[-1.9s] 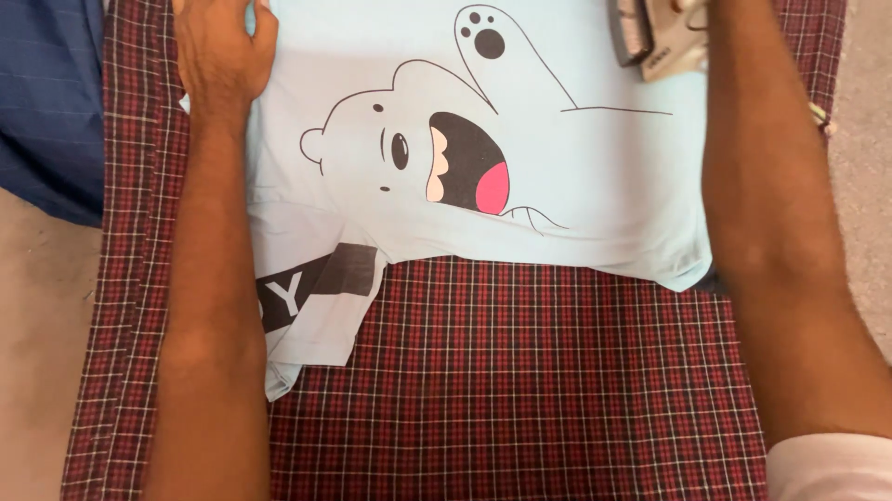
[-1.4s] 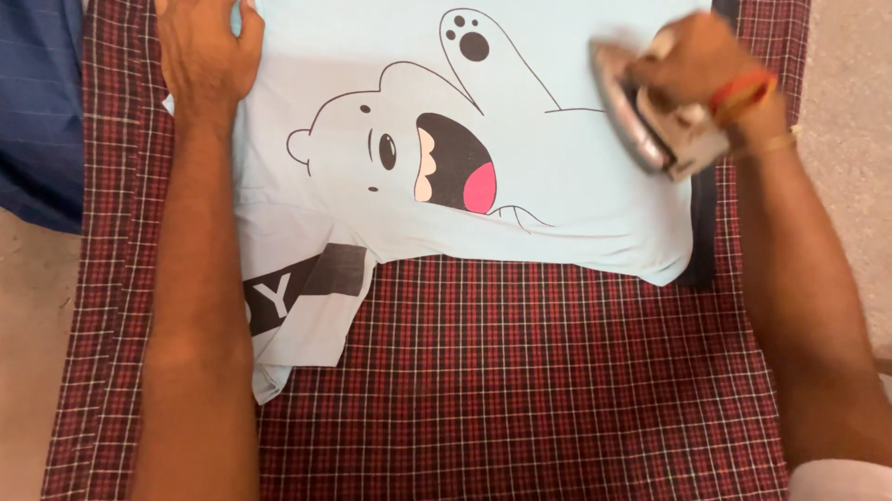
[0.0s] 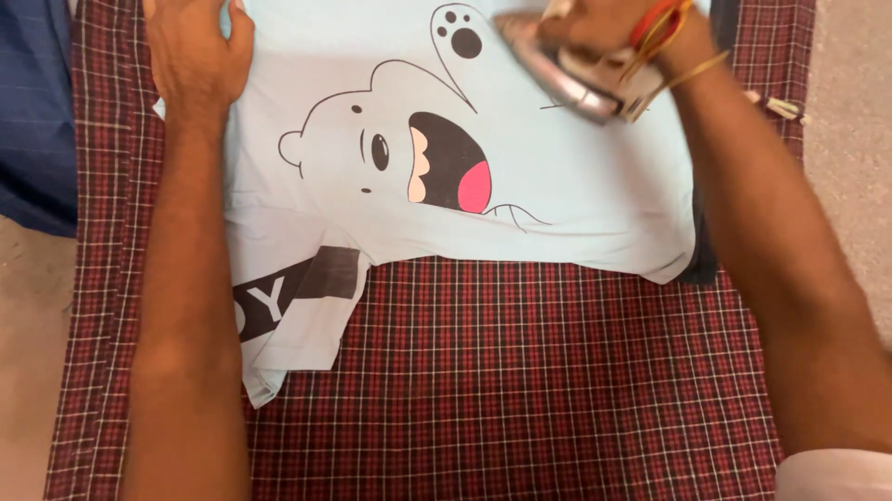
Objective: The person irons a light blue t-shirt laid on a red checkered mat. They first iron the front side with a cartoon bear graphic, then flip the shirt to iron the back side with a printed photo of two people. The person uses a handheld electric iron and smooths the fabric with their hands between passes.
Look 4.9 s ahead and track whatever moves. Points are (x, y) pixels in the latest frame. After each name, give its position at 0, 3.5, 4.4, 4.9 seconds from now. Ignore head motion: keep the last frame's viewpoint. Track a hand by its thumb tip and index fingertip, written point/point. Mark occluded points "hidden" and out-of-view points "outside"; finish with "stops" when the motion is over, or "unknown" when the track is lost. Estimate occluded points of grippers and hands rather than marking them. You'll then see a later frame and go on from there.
handheld electric iron: (588, 63) (580, 182) hidden hidden
left hand: (226, 17)/(228, 0) (222, 12)/outside (225, 12)/outside (230, 12)/outside
right hand: (548, 56)/(553, 34) (539, 182)/(551, 169) unknown

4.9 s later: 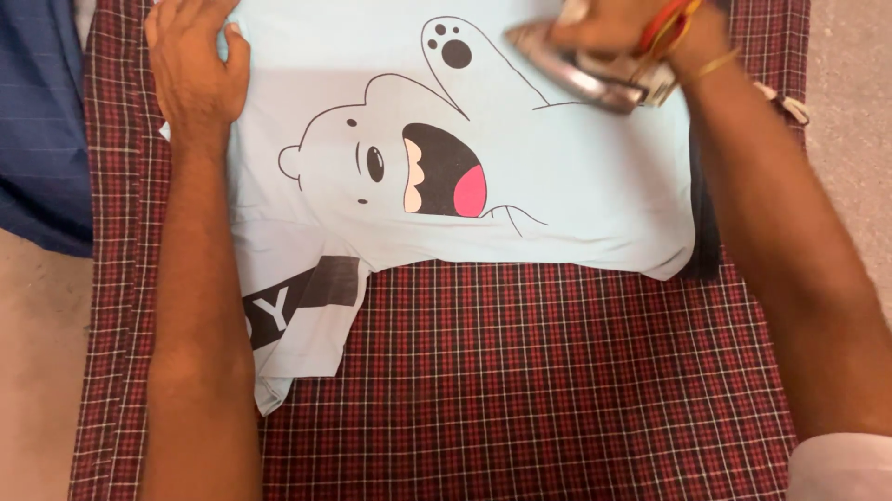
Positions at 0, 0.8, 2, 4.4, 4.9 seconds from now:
handheld electric iron: hidden (443, 95) (634, 88) (351, 39) (502, 49)
left hand: (227, 38)/(236, 5) (229, 32)/outside (229, 38)/(233, 2) (214, 25)/outside (217, 29)/(222, 2)

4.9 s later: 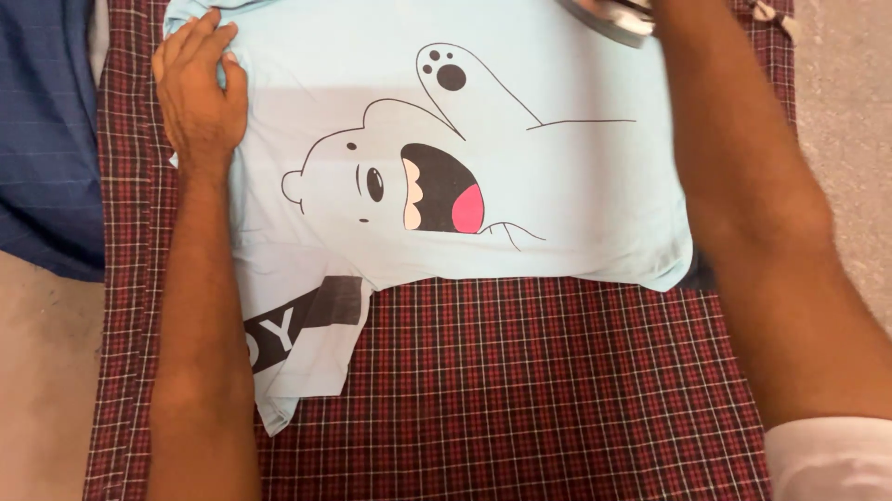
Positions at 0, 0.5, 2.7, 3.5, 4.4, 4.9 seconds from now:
handheld electric iron: (499, 70) (651, 76) (570, 126) (520, 89) (401, 108) (384, 146)
left hand: (226, 59)/(230, 34) (225, 63)/(232, 33) (226, 62)/(232, 32) (230, 60)/(231, 57) (226, 62)/(233, 31) (217, 59)/(223, 38)

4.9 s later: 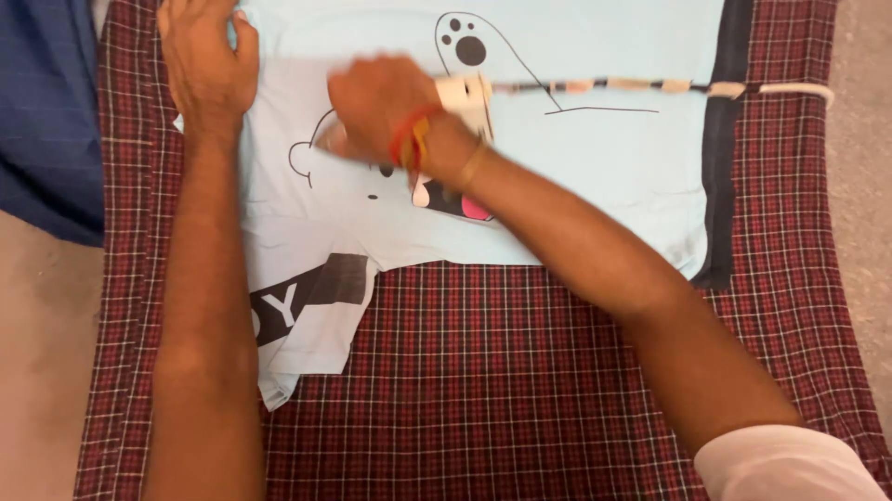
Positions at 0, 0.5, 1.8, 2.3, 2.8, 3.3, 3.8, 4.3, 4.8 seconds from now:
handheld electric iron: (401, 125) (623, 214) (507, 135) (550, 101) (595, 66) (460, 126) (547, 107) (631, 89) (594, 142)
right hand: (337, 124)/(360, 108) (565, 215)/(590, 207) (442, 117)/(488, 107) unknown

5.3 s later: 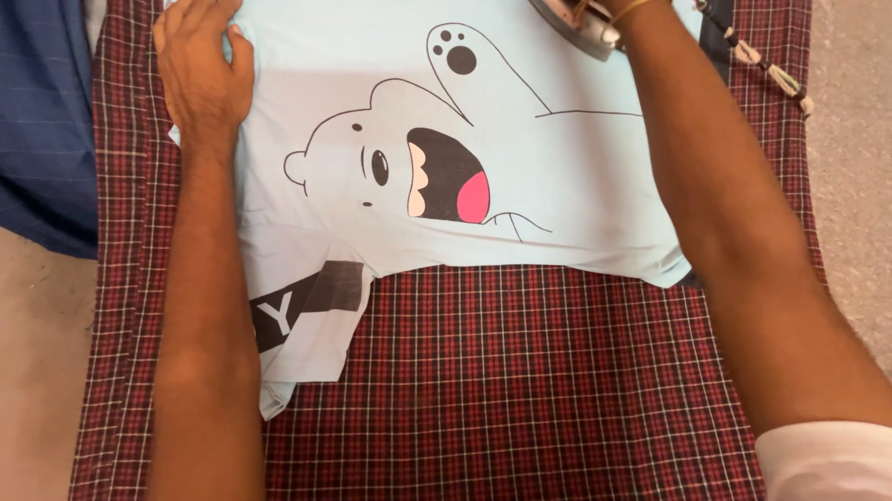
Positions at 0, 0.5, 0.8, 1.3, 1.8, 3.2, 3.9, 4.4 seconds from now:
handheld electric iron: (562, 125) (543, 106) (439, 183) hidden hidden (676, 29) (560, 150) (446, 26)

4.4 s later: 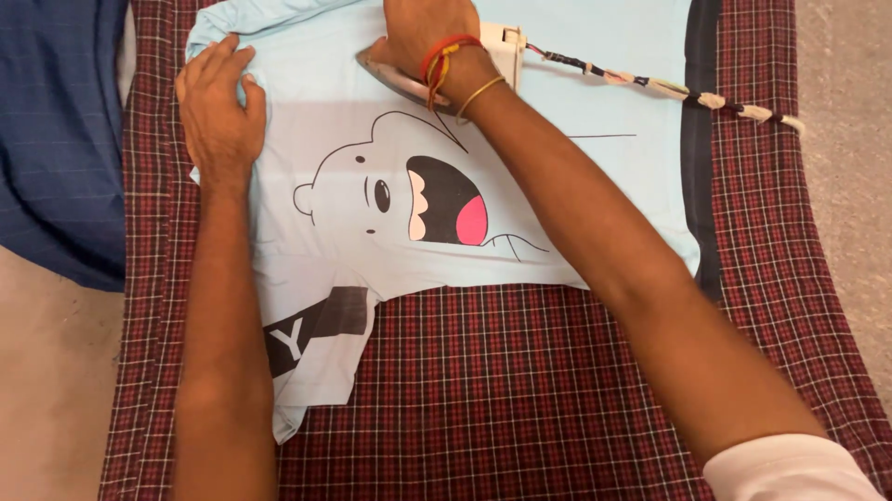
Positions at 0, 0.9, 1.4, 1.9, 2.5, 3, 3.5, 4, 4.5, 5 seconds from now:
handheld electric iron: (439, 64) (668, 104) (663, 20) (663, 102) (535, 95) outside (655, 5) (638, 10) (390, 65) (425, 26)
right hand: (376, 44)/(405, 22) (607, 64)/(662, 61) outside (602, 87)/(649, 75) (475, 75)/(519, 71) outside outside outside (330, 85)/(351, 57) (364, 32)/(382, 7)

